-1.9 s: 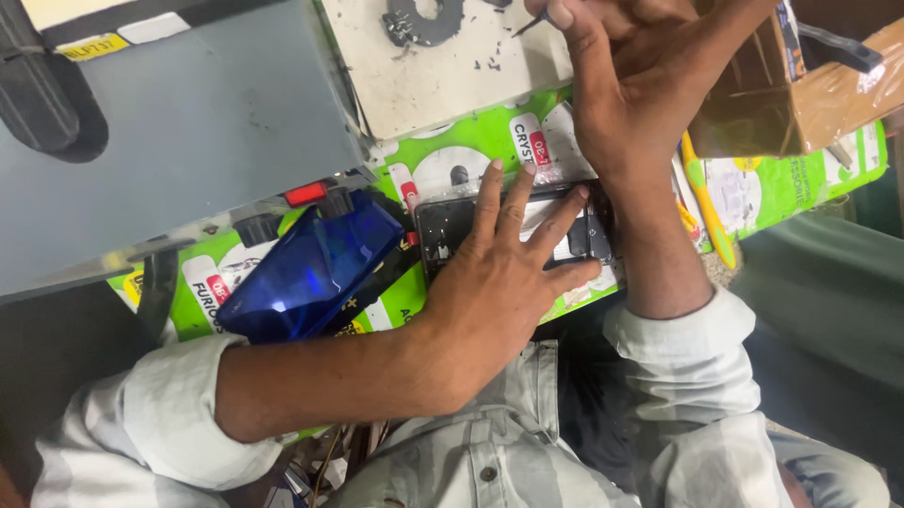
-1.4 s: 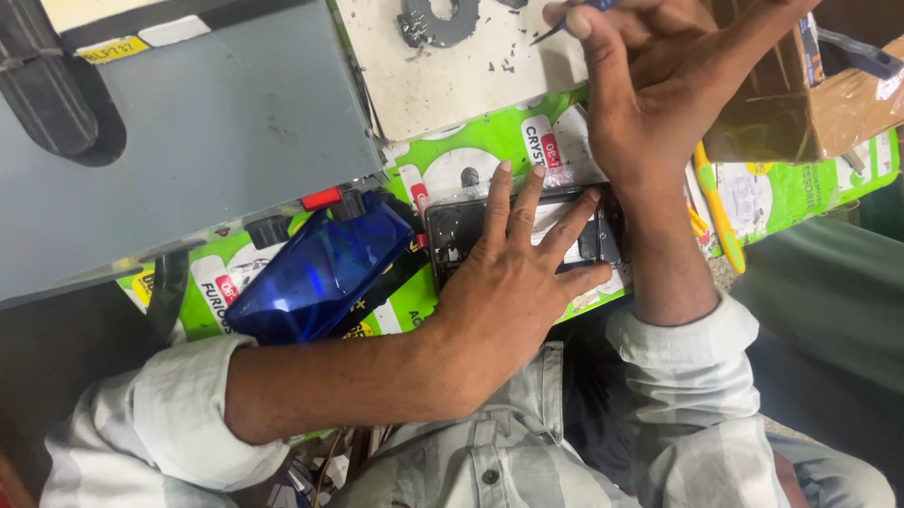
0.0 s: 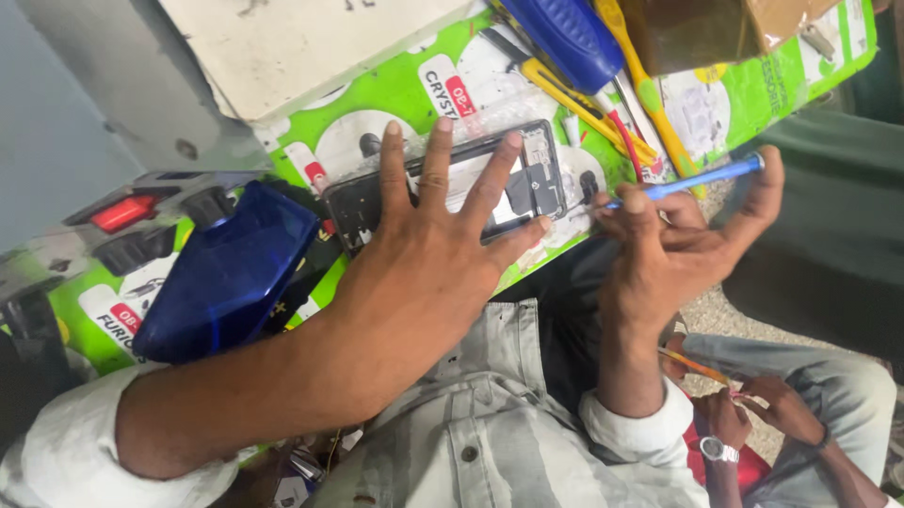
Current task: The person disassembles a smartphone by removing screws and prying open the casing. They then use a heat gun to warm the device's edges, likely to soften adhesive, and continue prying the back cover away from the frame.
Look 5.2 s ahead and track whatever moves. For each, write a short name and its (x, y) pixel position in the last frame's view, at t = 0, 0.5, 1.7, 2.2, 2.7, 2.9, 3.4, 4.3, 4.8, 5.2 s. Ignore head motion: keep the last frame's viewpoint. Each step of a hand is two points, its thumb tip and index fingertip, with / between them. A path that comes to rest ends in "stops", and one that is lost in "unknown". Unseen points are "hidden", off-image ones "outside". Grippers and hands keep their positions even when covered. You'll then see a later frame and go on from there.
blue precision screwdriver: (675, 186) (667, 187) (679, 203) (682, 198) (676, 201) (658, 241) (644, 228) (634, 232) (643, 225) (636, 232)
left hand: (488, 257)/(541, 216) (491, 258)/(545, 215) (489, 263)/(539, 215) (488, 260)/(539, 214) (491, 264)/(538, 214) (492, 264)/(536, 214) (482, 260)/(531, 214) (466, 266)/(521, 200) (472, 261)/(521, 200) (475, 256)/(517, 200)
right hand: (633, 186)/(762, 162) (626, 193)/(748, 171) (630, 203)/(780, 202) (639, 204)/(787, 188) (625, 204)/(778, 200) (620, 225)/(745, 245) (614, 230)/(723, 240) (625, 240)/(722, 239) (617, 229)/(739, 235) (613, 232)/(724, 234)

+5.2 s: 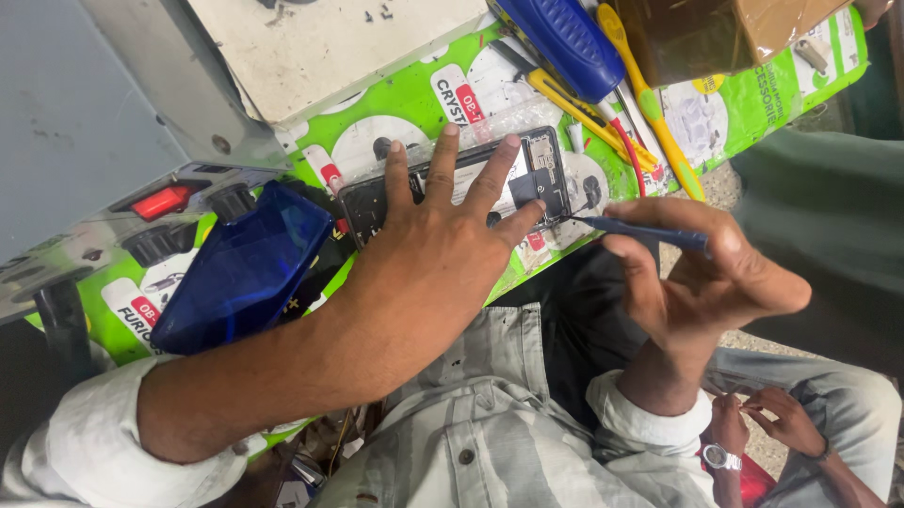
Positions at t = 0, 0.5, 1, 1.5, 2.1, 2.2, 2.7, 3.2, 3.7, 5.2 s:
blue precision screwdriver: (643, 231) (637, 217) outside outside outside (747, 82) (673, 169) (664, 158) (662, 158) (608, 203)
left hand: (484, 254)/(526, 201) (488, 253)/(521, 197) (505, 252)/(517, 205) (508, 248)/(516, 200) (501, 253)/(518, 200) (495, 251)/(516, 199) (495, 256)/(524, 202) (493, 255)/(521, 201) (501, 256)/(534, 186) (495, 248)/(520, 194)
right hand: (620, 232)/(730, 232) (594, 221)/(723, 194) outside outside (614, 14)/outside (646, 82)/outside (604, 169)/(791, 167) (597, 164)/(783, 149) (596, 170)/(771, 155) (589, 209)/(669, 206)

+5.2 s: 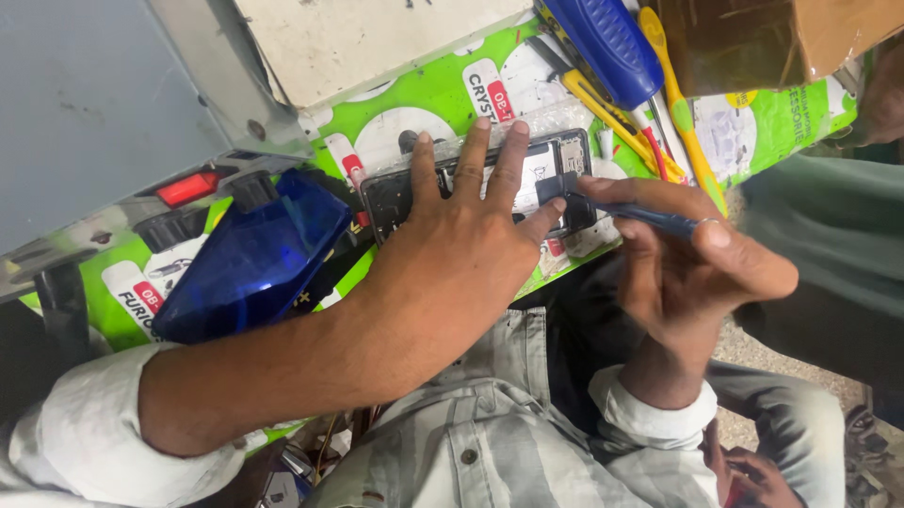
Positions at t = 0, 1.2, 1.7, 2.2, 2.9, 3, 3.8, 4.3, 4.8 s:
blue precision screwdriver: (643, 214) (647, 206) (656, 200) outside outside outside outside outside (550, 56)
right hand: (619, 219)/(711, 221) (615, 210)/(741, 203) (613, 193)/(734, 182) outside outside outside outside outside outside

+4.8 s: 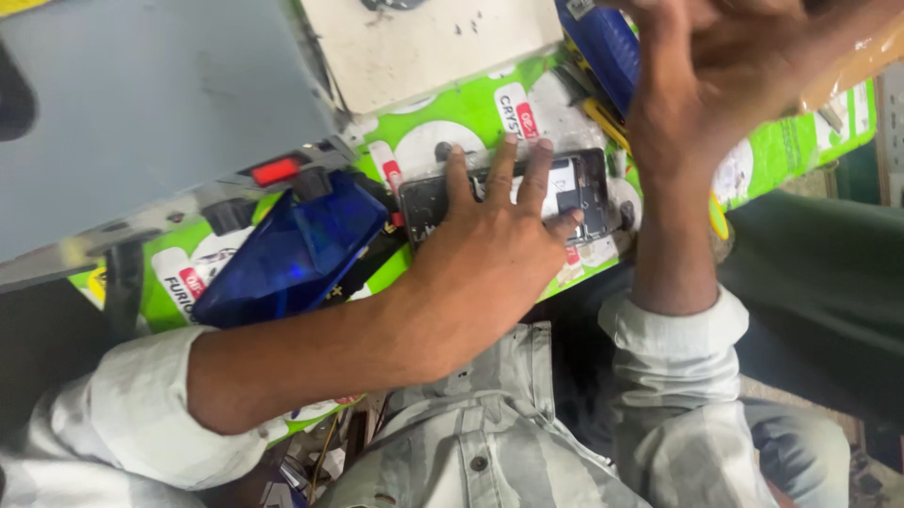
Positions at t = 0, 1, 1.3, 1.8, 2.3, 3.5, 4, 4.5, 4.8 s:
blue precision screwdriver: (581, 83) (704, 242) (700, 243) (673, 268) (685, 250) (684, 254) (739, 235) (637, 241) (652, 234)
right hand: (666, 5)/outside (652, 235)/(792, 249) (648, 238)/(788, 248) (644, 254)/(754, 276) (661, 255)/(774, 260) (652, 256)/(758, 257) (640, 244)/(679, 227) (606, 243)/(609, 230) (616, 247)/(617, 239)

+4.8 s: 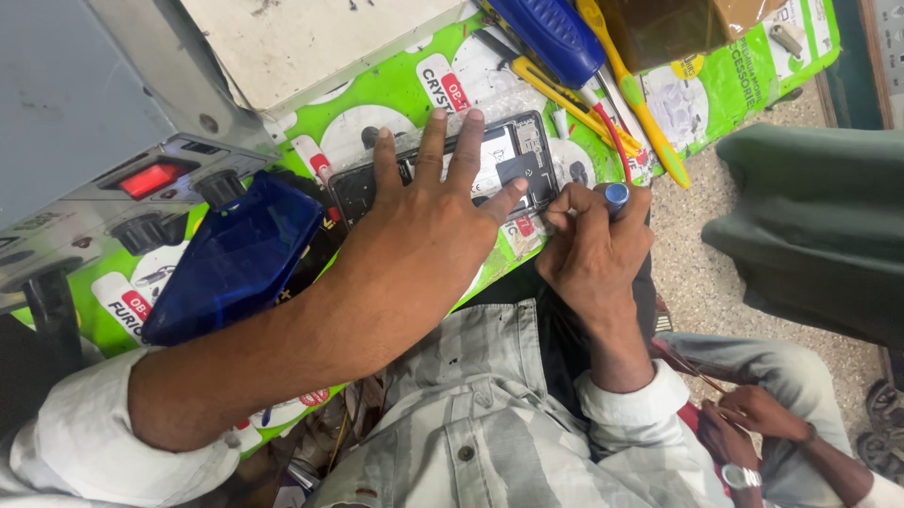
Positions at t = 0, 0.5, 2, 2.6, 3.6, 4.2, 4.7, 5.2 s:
blue precision screwdriver: (605, 199) (733, 212) hidden hidden hidden hidden hidden hidden
blue corded rotary tool: (552, 31) (552, 31) outside (680, 88) (520, 345) (525, 329) (538, 324) (532, 331)
opened black smartphone: (444, 183) (444, 183) (444, 183) (445, 219) (462, 244) (463, 245) (463, 253) (466, 252)
left hand: (466, 239)/(510, 179) (462, 235)/(510, 177) (471, 257)/(495, 193) (396, 310)/(482, 201) (411, 274)/(493, 211) (425, 276)/(496, 211) (427, 300)/(498, 212) (435, 281)/(496, 213)
right hand: (572, 218)/(567, 209) (663, 206)/(669, 207) outside (619, 170)/(687, 106) (511, 339)/(508, 334) (511, 326)/(522, 315) (519, 324)/(537, 306) (512, 328)/(528, 310)

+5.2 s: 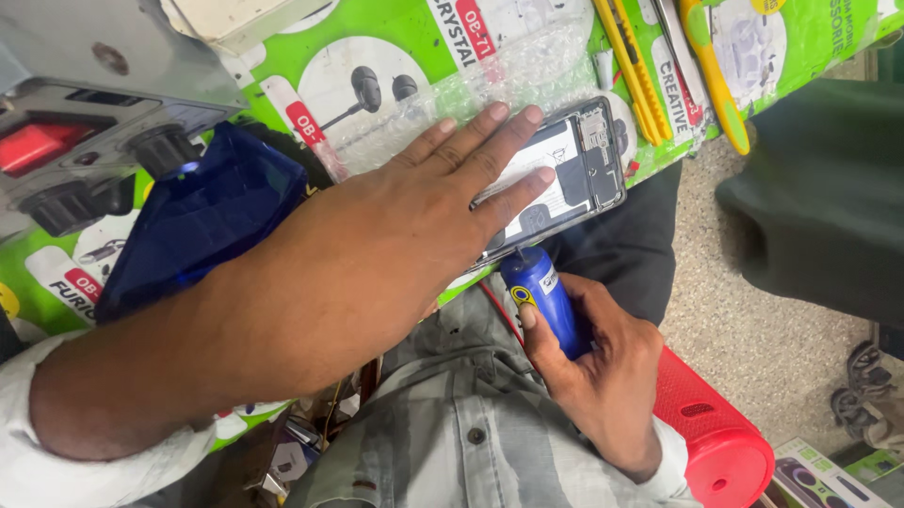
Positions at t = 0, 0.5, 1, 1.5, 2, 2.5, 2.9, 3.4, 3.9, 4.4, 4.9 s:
blue corded rotary tool: (547, 303) (562, 296) (558, 299) (579, 296) (567, 301) stops
opened black smartphone: (480, 207) (481, 205) (489, 201) (500, 188) stops
left hand: (442, 256)/(537, 172) (441, 253)/(533, 169) (482, 276)/(530, 168) (486, 247)/(530, 144) (496, 252)/(532, 143) (490, 237)/(530, 144) (490, 242)/(530, 149) (496, 240)/(530, 150) (495, 236)/(529, 150) (494, 240)/(528, 154) (495, 246)/(527, 148)
right hand: (529, 308)/(549, 286) (547, 301)/(570, 278) (537, 305)/(567, 277) (554, 303)/(586, 274) (541, 309)/(569, 274) (549, 304)/(577, 272) (546, 308)/(574, 273) (541, 305)/(574, 272) (550, 302)/(582, 267) stops

